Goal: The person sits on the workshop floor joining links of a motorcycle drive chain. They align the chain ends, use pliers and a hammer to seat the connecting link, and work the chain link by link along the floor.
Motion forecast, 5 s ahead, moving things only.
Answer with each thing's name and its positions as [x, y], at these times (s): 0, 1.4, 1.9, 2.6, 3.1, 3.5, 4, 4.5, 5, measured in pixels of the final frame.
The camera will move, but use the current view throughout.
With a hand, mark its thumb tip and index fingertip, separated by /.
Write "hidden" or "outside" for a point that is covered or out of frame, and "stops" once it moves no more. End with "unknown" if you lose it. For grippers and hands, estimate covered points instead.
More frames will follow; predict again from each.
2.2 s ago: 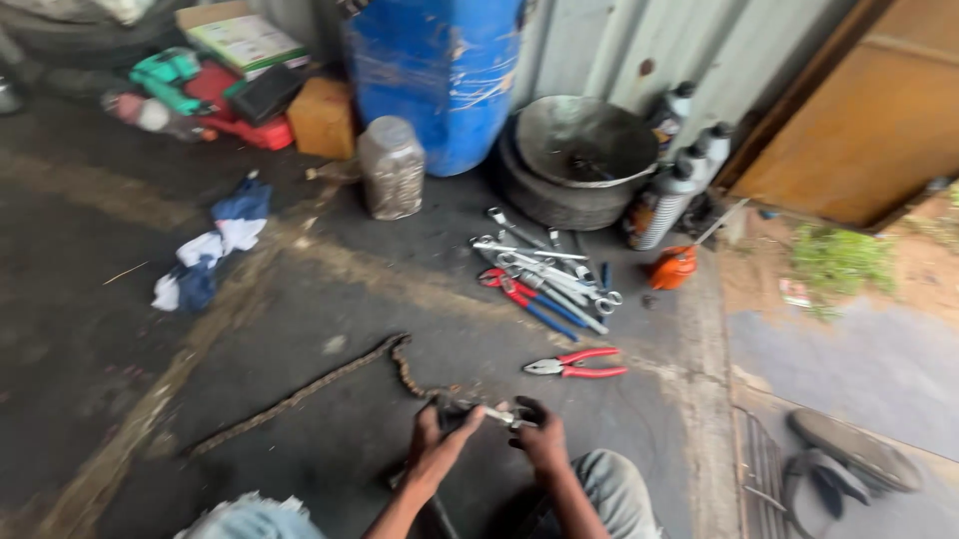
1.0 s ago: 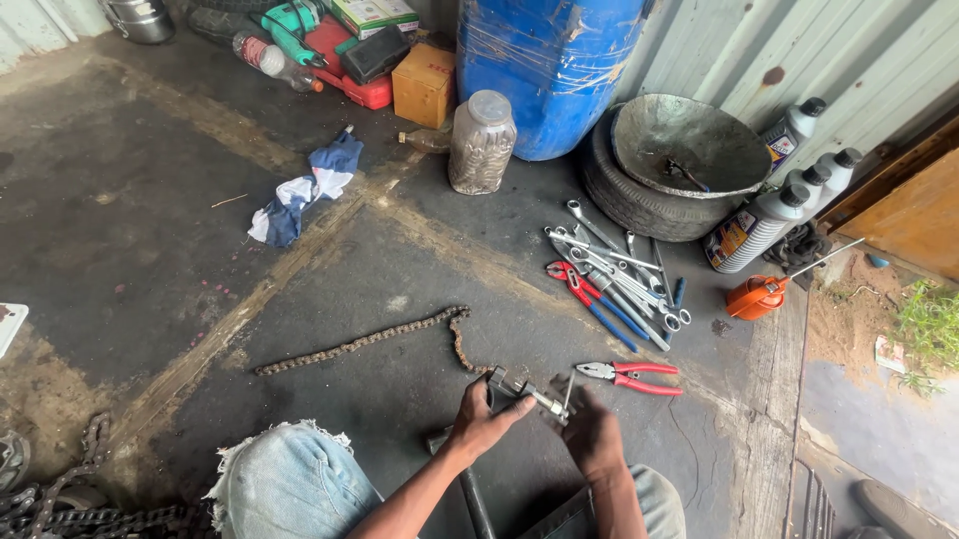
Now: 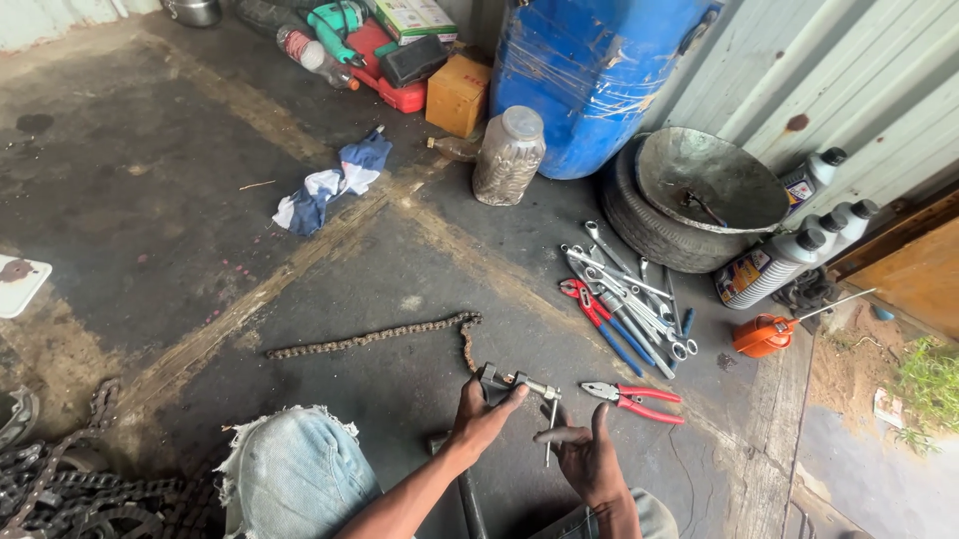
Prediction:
chain breaker tool with T-handle: [530, 386] [584, 424] hidden hidden hidden hidden [517, 346] [512, 344] [505, 342]
right hand: [607, 406]/[539, 434] [566, 419]/[580, 410] unknown

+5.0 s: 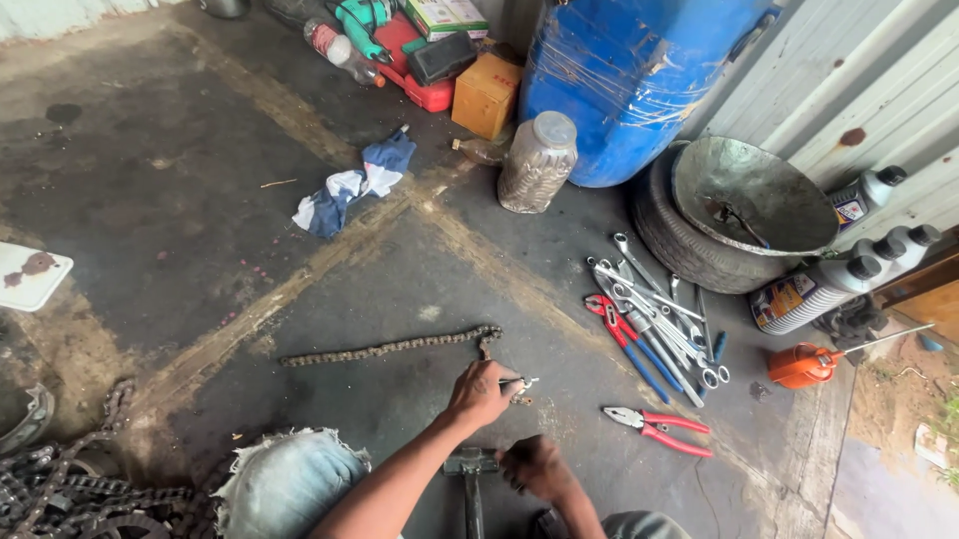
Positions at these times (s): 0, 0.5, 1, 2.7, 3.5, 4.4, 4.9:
chain breaker tool with T-handle: [517, 385] [517, 383] [518, 383] [486, 416] [531, 403] stops
left hand: [520, 385]/[518, 379] [518, 383]/[516, 377] [518, 382]/[516, 375] [555, 417]/[560, 410] [525, 405]/[526, 396] [516, 403]/[519, 394] [513, 399]/[519, 395]

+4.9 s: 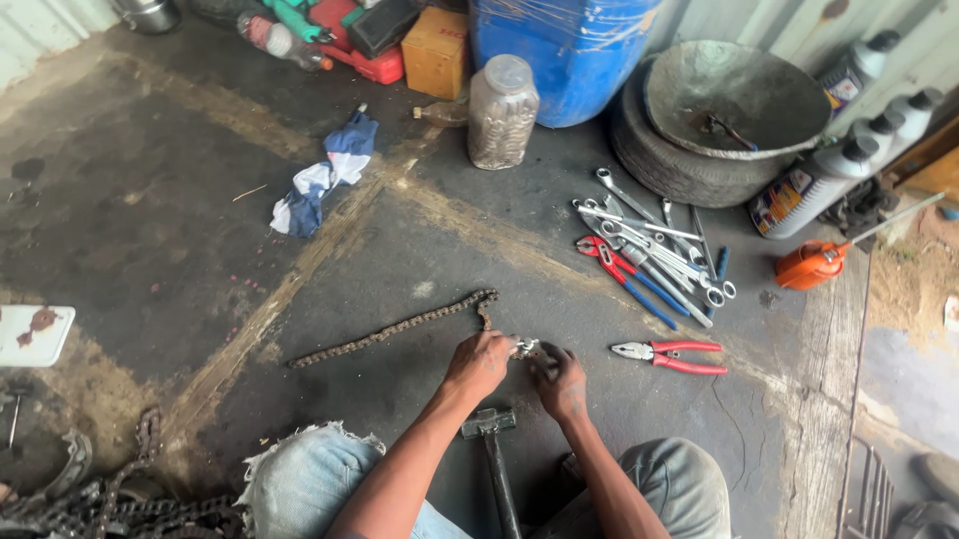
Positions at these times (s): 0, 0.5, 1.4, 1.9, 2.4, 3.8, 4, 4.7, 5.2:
chain breaker tool with T-handle: [523, 347] [526, 339] [530, 337] [537, 352] [540, 337] [556, 347] [574, 342] [572, 346] [561, 359]
small sledge hammer: [496, 464] [494, 457] [512, 447] stops
left hand: [508, 345]/[514, 340] [505, 341]/[517, 332] [508, 350]/[522, 328] [519, 352]/[533, 340] [524, 344]/[532, 330] [545, 359]/[553, 334] [547, 365]/[557, 335] [553, 362]/[560, 340] [548, 363]/[549, 349]
right hand: [532, 371]/[540, 351] [495, 469]/[502, 462] [534, 387]/[540, 377] [530, 360]/[537, 344] [544, 350]/[541, 335] [561, 359]/[557, 339] [581, 353]/[574, 335] [575, 359]/[573, 339] [563, 369]/[569, 344]

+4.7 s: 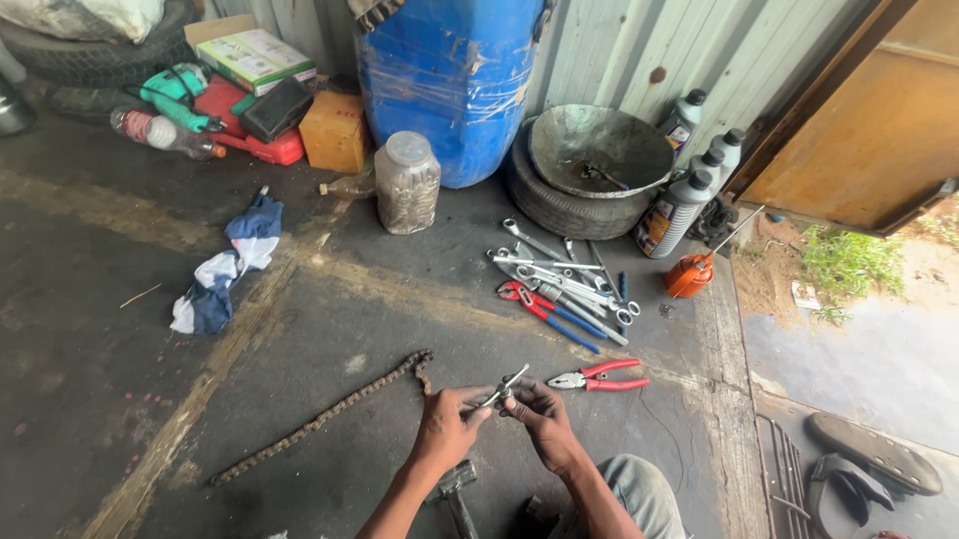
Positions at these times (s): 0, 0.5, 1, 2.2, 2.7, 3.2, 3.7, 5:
chain breaker tool with T-handle: [503, 391] [496, 405] [513, 405] [473, 397] [468, 392] stops
left hand: [489, 412]/[491, 387] [484, 413]/[483, 398] [486, 409]/[487, 394] [474, 394]/[468, 382] [458, 393]/[465, 377] stops
right hand: [509, 402]/[503, 383] [500, 415]/[501, 389] [526, 416]/[520, 394] [475, 412]/[478, 402] [473, 402]/[474, 393] stops

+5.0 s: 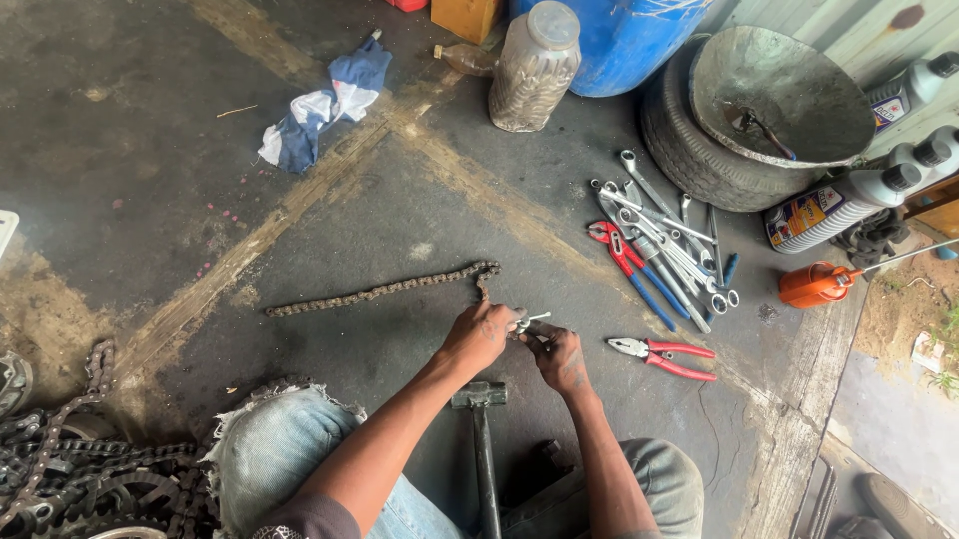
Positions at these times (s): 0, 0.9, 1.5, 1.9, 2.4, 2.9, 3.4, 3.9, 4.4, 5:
small sledge hammer: [482, 437] [482, 437] [482, 437] [482, 437] [482, 437] [482, 433] [536, 397] [580, 373] [548, 360] [543, 362]
left hand: [512, 319]/[522, 310] [501, 320]/[499, 322] [502, 319]/[503, 323] [502, 321]/[505, 321] [501, 319]/[503, 323] [504, 321]/[506, 322] [508, 328]/[511, 323] [513, 325]/[516, 323] [510, 326]/[514, 320] [499, 318]/[500, 318]
right hand: [521, 336]/[523, 324] [520, 335]/[524, 325] [520, 335]/[523, 324] [521, 335]/[524, 326] [546, 350]/[542, 338] [474, 418]/[472, 434] [521, 404]/[519, 397] [555, 387]/[590, 353] [529, 369]/[556, 331] [524, 374]/[555, 333]

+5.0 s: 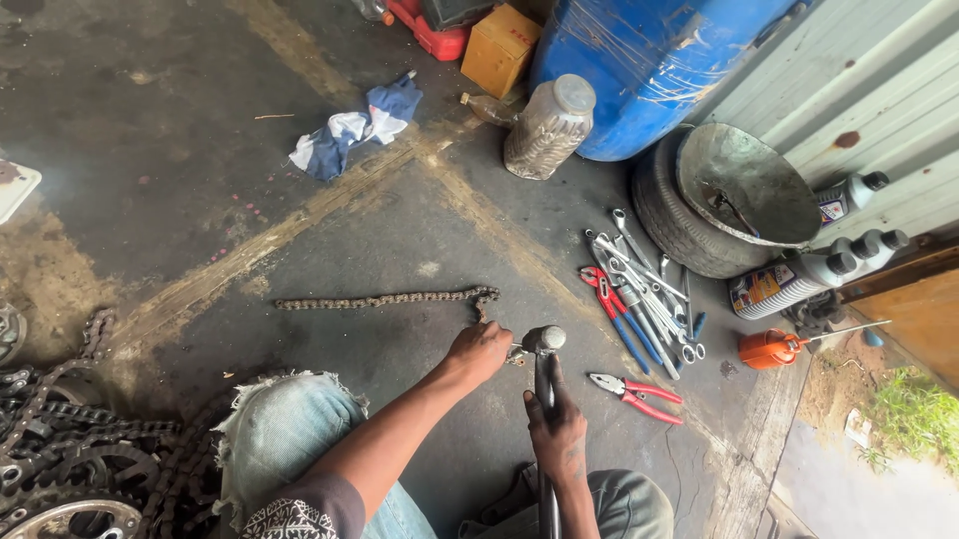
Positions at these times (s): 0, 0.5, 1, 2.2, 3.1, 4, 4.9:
left hand: [499, 344]/[498, 345] [498, 346]/[497, 349] [504, 344]/[500, 348] [524, 358]/[514, 355] [520, 355]/[516, 354] [521, 355]/[518, 351] [520, 354]/[514, 344]

